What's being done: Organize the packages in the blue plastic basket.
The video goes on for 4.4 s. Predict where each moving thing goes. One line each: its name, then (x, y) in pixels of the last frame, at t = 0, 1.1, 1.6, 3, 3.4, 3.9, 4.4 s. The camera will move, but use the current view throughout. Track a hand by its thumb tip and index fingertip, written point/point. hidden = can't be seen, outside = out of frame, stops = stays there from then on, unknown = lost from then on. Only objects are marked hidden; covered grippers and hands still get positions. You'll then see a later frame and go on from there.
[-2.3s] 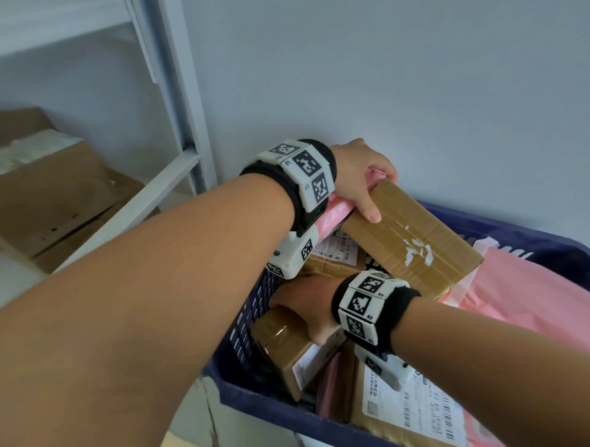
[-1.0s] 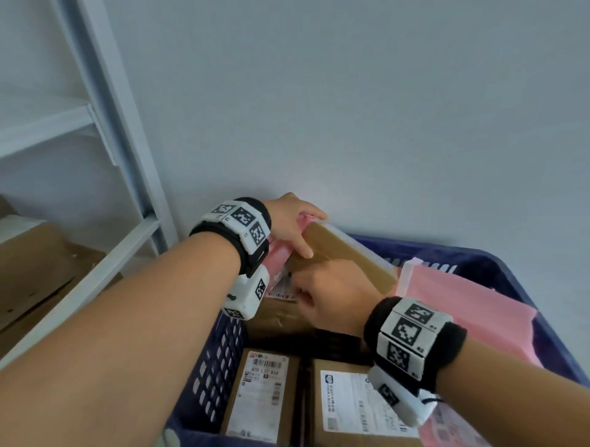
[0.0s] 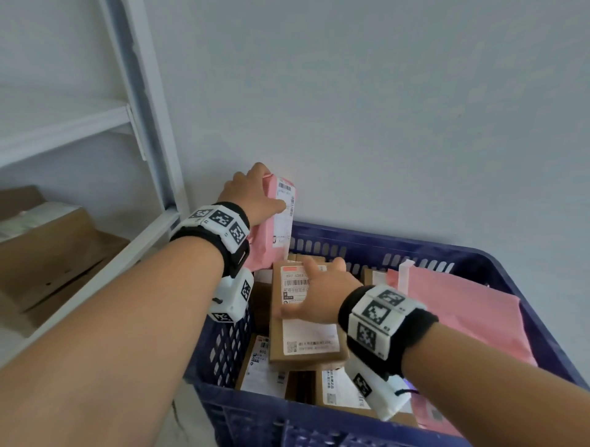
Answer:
taped cardboard box with red-marked label: (307, 313) (271, 358) stops
thick pink mailer with large label: (274, 223) (293, 238) (302, 255) (356, 377) (360, 371) stops
crumpled pink mailer: (466, 313) (466, 313) (466, 313) (466, 313) (443, 321) (435, 278) (340, 232)
left hand: (284, 207)/(271, 182) (292, 211)/(280, 192) (298, 226)/(286, 209) (309, 324)/(300, 311) (382, 288)/(385, 268) (395, 303)/(412, 271) (316, 220)/(305, 226)
right hand: (274, 312)/(302, 260) (346, 308)/(346, 310) (340, 331)/(339, 325) (365, 390)/(357, 340) (457, 353)/(418, 272) (468, 262)/(455, 266) (390, 240)/(406, 221)

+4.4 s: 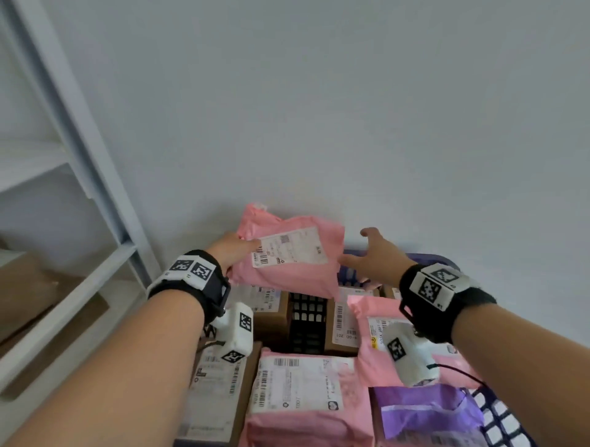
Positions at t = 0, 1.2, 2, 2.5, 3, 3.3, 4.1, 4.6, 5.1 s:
crumpled pink mailer: (290, 253) (270, 290) stops
flat pink mailer with yellow-marked label: (392, 343) (402, 336) (337, 290) (342, 302) (348, 311) (349, 313) (369, 316) (422, 390) (426, 434)
purple mailer: (426, 407) (426, 407) (412, 382) (401, 230) (414, 323) (414, 357) (424, 259) (412, 214) (403, 263)
left hand: (268, 242)/(261, 248) (374, 319)/(356, 311) (316, 279)/(312, 271) (312, 289)/(312, 284) (322, 300)/(314, 290) (329, 311)/(320, 287) (361, 331)/(359, 298) (441, 365)/(439, 343) (425, 394)/(429, 387)
right hand: (340, 258)/(360, 235) (410, 348)/(403, 302) (412, 354)/(402, 311) (438, 231)/(441, 229) (422, 370)/(422, 354) (396, 337)/(399, 317) (474, 242)/(482, 250) (471, 194)/(482, 208) (455, 240)/(462, 253)

